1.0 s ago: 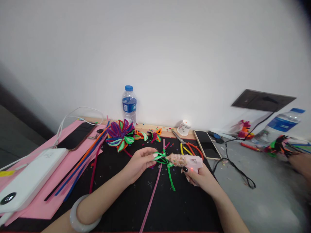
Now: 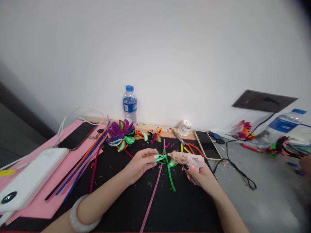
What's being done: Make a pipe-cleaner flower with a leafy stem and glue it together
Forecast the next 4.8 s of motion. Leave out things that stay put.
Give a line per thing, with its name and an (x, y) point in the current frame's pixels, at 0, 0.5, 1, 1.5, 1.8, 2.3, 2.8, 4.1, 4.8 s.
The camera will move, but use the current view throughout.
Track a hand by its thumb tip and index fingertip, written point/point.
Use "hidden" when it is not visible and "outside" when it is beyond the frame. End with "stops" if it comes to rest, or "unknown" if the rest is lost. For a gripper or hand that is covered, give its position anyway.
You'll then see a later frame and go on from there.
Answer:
right hand: (185, 166)/(184, 169) (185, 167)/(185, 170) (186, 165)/(184, 163) (184, 168)/(179, 163) (182, 168)/(177, 162) (183, 169)/(178, 161) (184, 168)/(179, 160) (185, 167)/(183, 169) (185, 167)/(181, 161)

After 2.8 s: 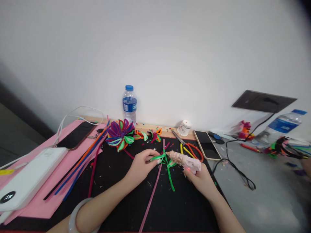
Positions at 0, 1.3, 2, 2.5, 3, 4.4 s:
right hand: (183, 168)/(178, 160) (184, 167)/(183, 169) (184, 168)/(180, 162) (184, 168)/(180, 163) (184, 169)/(179, 165) (185, 166)/(182, 162)

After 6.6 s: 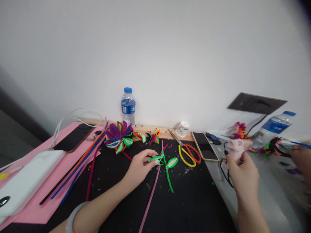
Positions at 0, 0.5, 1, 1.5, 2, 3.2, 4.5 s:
pink hot glue gun: (236, 150) (239, 162) (239, 166) stops
green pipe-cleaner leaf: (155, 159) (157, 159) (162, 163) (164, 170) stops
left hand: (157, 161)/(157, 156) (158, 162)/(157, 159) (160, 164)/(160, 165) (164, 175)/(163, 175) (164, 174)/(164, 175) stops
right hand: (228, 156)/(234, 156) (234, 165)/(242, 167) (240, 149)/(239, 146) (196, 149)/(193, 149) (191, 154)/(188, 155) (173, 170)/(169, 171) (171, 170)/(168, 172)

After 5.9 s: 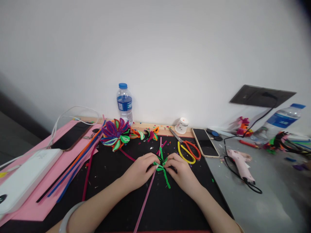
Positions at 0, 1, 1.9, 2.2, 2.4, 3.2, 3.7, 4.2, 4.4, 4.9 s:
green pipe-cleaner stem with leaves: (164, 166) (164, 164) (162, 166) (162, 166) (162, 166) (162, 166) (163, 164) (166, 158) (169, 153) (171, 148)
green pipe-cleaner leaf: (158, 166) (159, 164) (158, 166) (157, 166) (157, 165) (157, 165) (158, 166) (160, 160) (162, 155) (163, 153)
left hand: (156, 165)/(161, 166) (154, 161)/(158, 162) (154, 163)/(158, 162) (154, 163)/(159, 162) (154, 163)/(159, 162) (154, 163)/(159, 162) (154, 162)/(159, 160) (151, 156)/(155, 153) (148, 152)/(150, 148) (151, 152)/(148, 149)
right hand: (168, 167)/(165, 170) (173, 161)/(170, 163) (168, 168)/(164, 169) (167, 168)/(163, 170) (167, 168)/(163, 170) (167, 168)/(163, 170) (166, 176)/(170, 178) (172, 171)/(172, 171) (173, 165)/(174, 167) (175, 163)/(177, 165)

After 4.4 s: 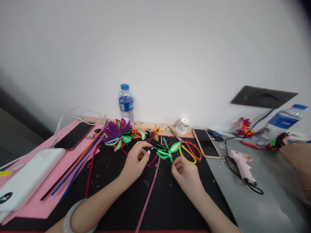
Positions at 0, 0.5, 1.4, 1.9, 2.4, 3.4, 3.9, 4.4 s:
green pipe-cleaner stem with leaves: (170, 153) (172, 148) (160, 151) (151, 143) (171, 172) (172, 169) stops
green pipe-cleaner leaf: (163, 155) (164, 153) (153, 158) (144, 148) (162, 170) (163, 164) stops
purple multicolored pipe-cleaner flower: (118, 133) (118, 133) (118, 133) (118, 133) (118, 133) (117, 133) (119, 132) (90, 122)
left hand: (149, 152)/(151, 148) (152, 151)/(150, 149) (164, 162)/(165, 165) (156, 153)/(159, 159) (167, 185)/(164, 194) (114, 130)/(105, 126) (113, 128)/(111, 131) (85, 122)/(83, 121)
right hand: (174, 165)/(175, 167) (176, 163)/(178, 165) (165, 168)/(169, 166) (171, 160)/(172, 160) (183, 154)/(176, 155) (181, 154)/(180, 153) stops

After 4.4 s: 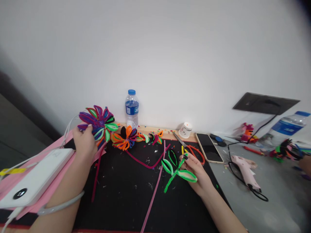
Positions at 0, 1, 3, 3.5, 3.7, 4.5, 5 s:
pink hot glue gun: (245, 170) (245, 170) hidden (246, 166) (260, 163) (193, 160) (179, 163)
green pipe-cleaner stem with leaves: (176, 172) (176, 172) (173, 180) stops
green pipe-cleaner leaf: (168, 166) (167, 167) (166, 179) stops
purple multicolored pipe-cleaner flower: (99, 124) (128, 131) (149, 154) (146, 154) (146, 153) (145, 155) (147, 156)
left hand: (95, 125)/(93, 123) (129, 138)/(134, 133) (152, 154)/(153, 150) (152, 152)/(152, 149) (151, 152)/(151, 151) (151, 154)/(151, 152) (154, 156)/(154, 153)

